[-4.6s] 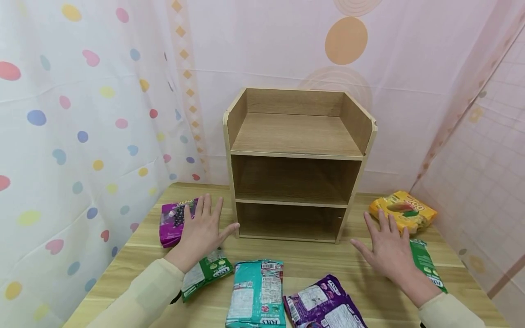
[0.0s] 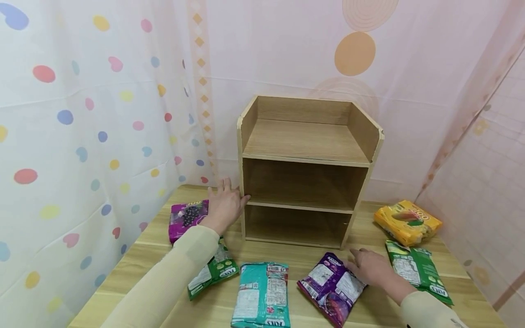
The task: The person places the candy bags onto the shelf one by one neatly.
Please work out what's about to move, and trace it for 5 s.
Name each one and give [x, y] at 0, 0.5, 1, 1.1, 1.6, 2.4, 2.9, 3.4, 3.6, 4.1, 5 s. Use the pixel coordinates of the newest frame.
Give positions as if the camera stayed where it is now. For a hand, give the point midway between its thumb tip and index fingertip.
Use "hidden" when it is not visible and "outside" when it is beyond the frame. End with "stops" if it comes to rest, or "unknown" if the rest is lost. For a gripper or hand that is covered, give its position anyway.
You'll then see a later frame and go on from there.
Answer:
purple Fox's berries candy bag: [333, 289] [331, 288] [331, 288] [331, 288] [330, 292] [327, 293] [309, 288] [316, 277] [319, 278] [323, 276] [323, 277]
right hand: [333, 255] [329, 267] [326, 266] [323, 266] [307, 273] [305, 267] [298, 263] [317, 268] [324, 272] [328, 272] [327, 259]

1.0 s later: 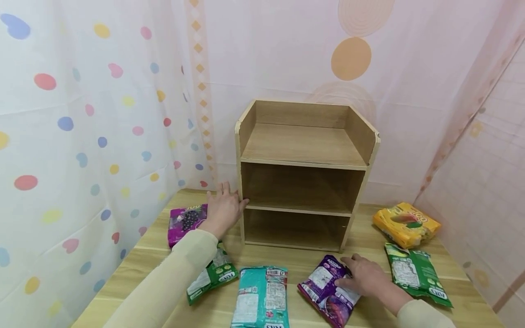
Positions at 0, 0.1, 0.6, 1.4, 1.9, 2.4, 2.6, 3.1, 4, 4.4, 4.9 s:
purple Fox's berries candy bag: [331, 291] [331, 291] [329, 296] [326, 296] [308, 291] [315, 280] [318, 281] [322, 279] stops
right hand: [325, 269] [322, 269] [306, 277] [304, 271] [297, 266] [316, 271] [323, 275] [327, 275] [326, 262] [324, 270] [321, 274]

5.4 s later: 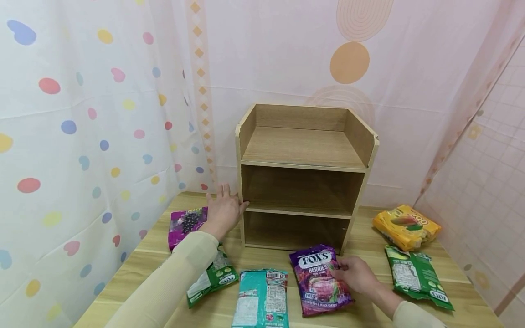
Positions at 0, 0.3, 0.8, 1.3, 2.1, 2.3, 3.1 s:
purple Fox's berries candy bag: [321, 280] [318, 278] [317, 266] [317, 255] [318, 237] [317, 234] [322, 218]
right hand: [318, 269] [316, 265] [315, 256] [315, 248] [318, 229] [319, 226] [323, 212]

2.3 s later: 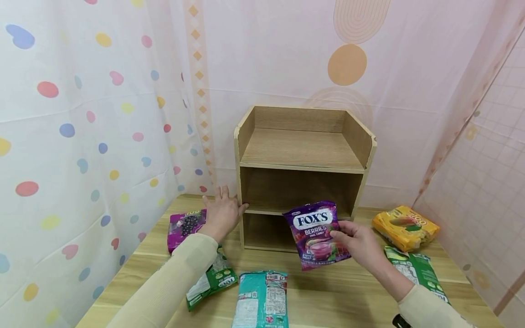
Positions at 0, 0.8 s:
purple Fox's berries candy bag: [317, 235] [321, 219]
right hand: [318, 227] [322, 213]

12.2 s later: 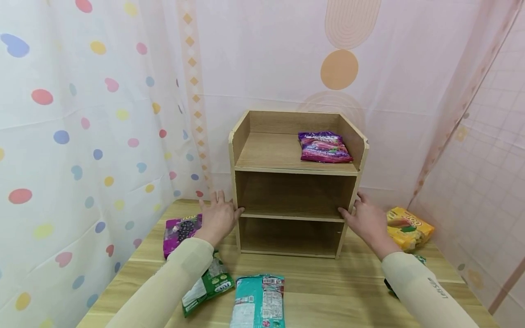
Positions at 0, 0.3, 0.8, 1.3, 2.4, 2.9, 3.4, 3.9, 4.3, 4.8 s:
teal Fox's candy bag: [258, 307] [258, 307] [258, 307] [258, 307] [258, 307] [259, 307] [266, 300] [266, 286] [265, 270] [268, 252]
left hand: [227, 205] [227, 206] [227, 205] [223, 206] [236, 266] [244, 280] [247, 275] [248, 260] [248, 245] [253, 238]

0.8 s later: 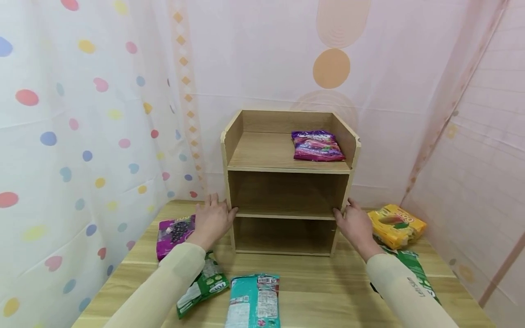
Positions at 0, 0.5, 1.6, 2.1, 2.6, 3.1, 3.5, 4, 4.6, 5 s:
teal Fox's candy bag: [253, 306] [253, 306] [253, 306] [253, 306] [261, 299] [261, 286] [260, 269] [262, 252] [264, 258] [267, 262]
left hand: [221, 205] [217, 206] [230, 266] [239, 280] [241, 275] [243, 260] [243, 245] [247, 238] [246, 252] [248, 262]

